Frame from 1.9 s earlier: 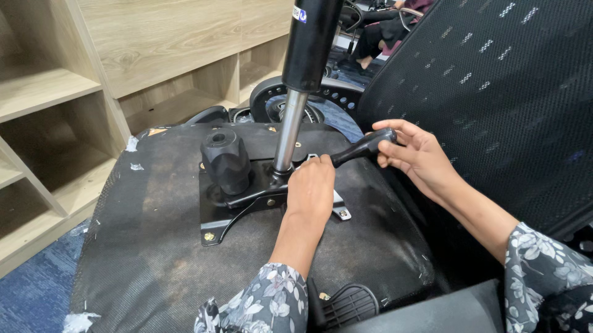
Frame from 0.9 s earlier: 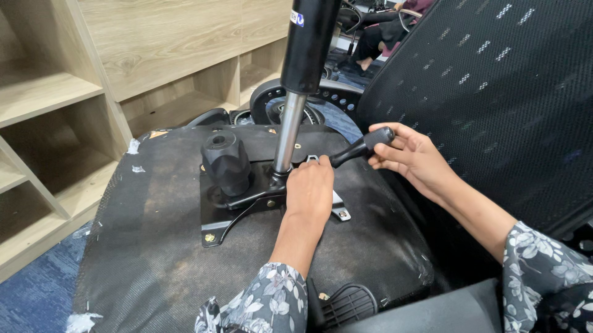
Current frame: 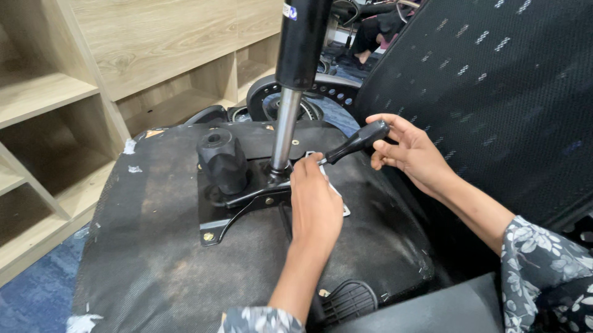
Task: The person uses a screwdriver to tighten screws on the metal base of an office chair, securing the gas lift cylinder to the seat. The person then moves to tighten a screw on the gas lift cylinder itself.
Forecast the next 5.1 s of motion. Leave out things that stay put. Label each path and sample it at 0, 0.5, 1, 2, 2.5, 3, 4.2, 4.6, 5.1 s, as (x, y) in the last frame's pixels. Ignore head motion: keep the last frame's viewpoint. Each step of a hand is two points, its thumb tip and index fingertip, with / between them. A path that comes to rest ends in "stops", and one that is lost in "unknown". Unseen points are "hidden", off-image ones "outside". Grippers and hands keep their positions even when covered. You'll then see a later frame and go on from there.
left hand: (323, 179)/(317, 157) (335, 188)/(338, 182) (314, 169)/(319, 161) (287, 159)/(315, 170) (300, 159)/(316, 168) (305, 157)/(319, 167) (308, 157)/(322, 165) (309, 160)/(320, 169) (340, 211)/(335, 211)
right hand: (374, 143)/(366, 123) (374, 135)/(383, 146) (374, 139)/(368, 125) (382, 137)/(370, 124) (379, 136)/(369, 131) stops

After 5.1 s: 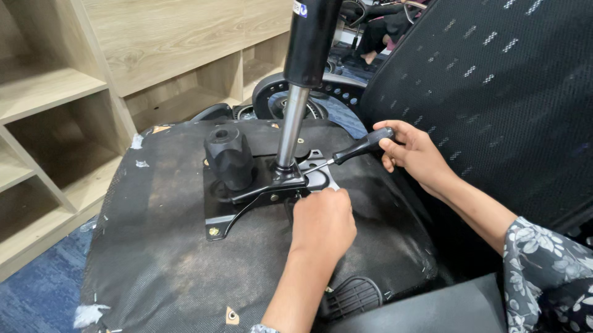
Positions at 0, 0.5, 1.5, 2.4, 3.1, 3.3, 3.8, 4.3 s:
left hand: (343, 210)/(338, 210) (306, 175)/(308, 172) (307, 176)/(310, 176) (308, 178)/(310, 178) stops

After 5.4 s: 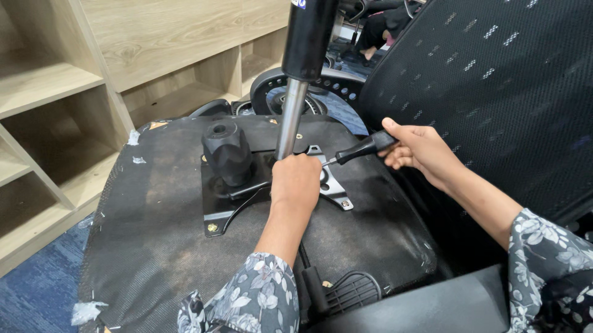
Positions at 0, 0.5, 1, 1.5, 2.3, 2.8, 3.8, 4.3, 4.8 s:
right hand: (388, 125)/(382, 147) (384, 127)/(388, 140) (382, 138)/(373, 122) (383, 140)/(373, 123) (381, 131)/(380, 133) (387, 132)/(380, 123) (380, 126)/(385, 133) (378, 134)/(381, 138) (383, 139)/(371, 122)

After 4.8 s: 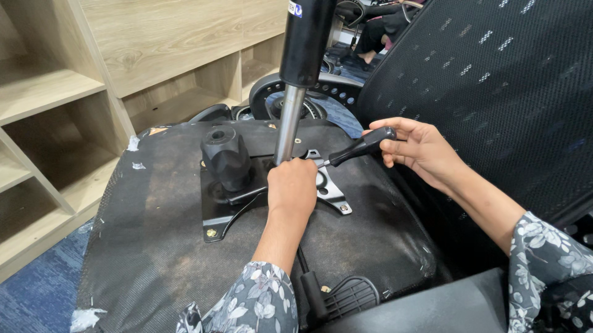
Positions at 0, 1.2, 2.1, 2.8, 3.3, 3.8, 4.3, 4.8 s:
left hand: (303, 177)/(306, 179) (303, 176)/(306, 177) (302, 179)/(304, 166) (302, 180)/(303, 167) (303, 179)/(305, 173) stops
right hand: (381, 143)/(369, 126) (384, 126)/(390, 135) (383, 140)/(374, 126) (384, 135)/(375, 124) (381, 134)/(375, 131) (384, 134)/(379, 132) (383, 131)/(379, 135) (384, 129)/(385, 141)

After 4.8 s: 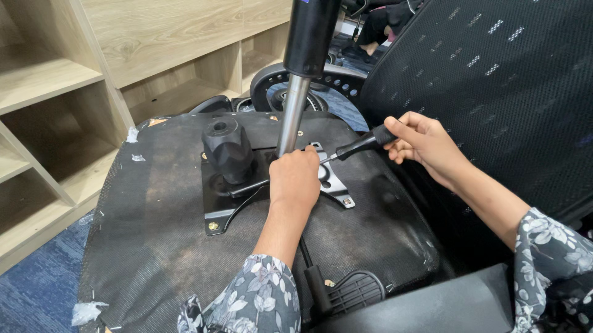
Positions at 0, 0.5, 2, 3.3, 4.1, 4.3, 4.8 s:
right hand: (389, 121)/(389, 133) (388, 124)/(386, 131) (390, 134)/(381, 114) (386, 121)/(385, 129) (390, 136)/(379, 114) (387, 127)/(383, 130) (394, 132)/(382, 118)

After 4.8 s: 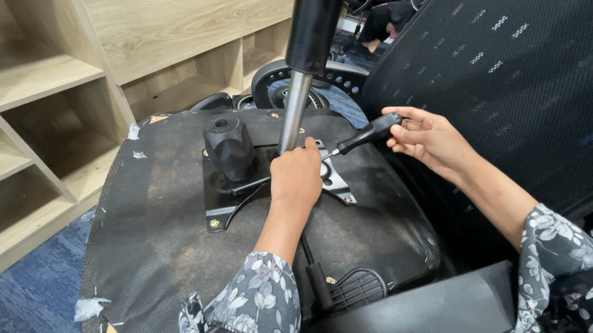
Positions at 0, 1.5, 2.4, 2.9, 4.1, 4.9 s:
black-handled screwdriver: (359, 139) (362, 146) (361, 141) (359, 139) (365, 151) (360, 138)
right hand: (396, 128)/(385, 114) (393, 129)/(385, 113) (390, 124)/(386, 130) (393, 127)/(384, 117) (391, 120)/(388, 134) (399, 132)/(385, 109)

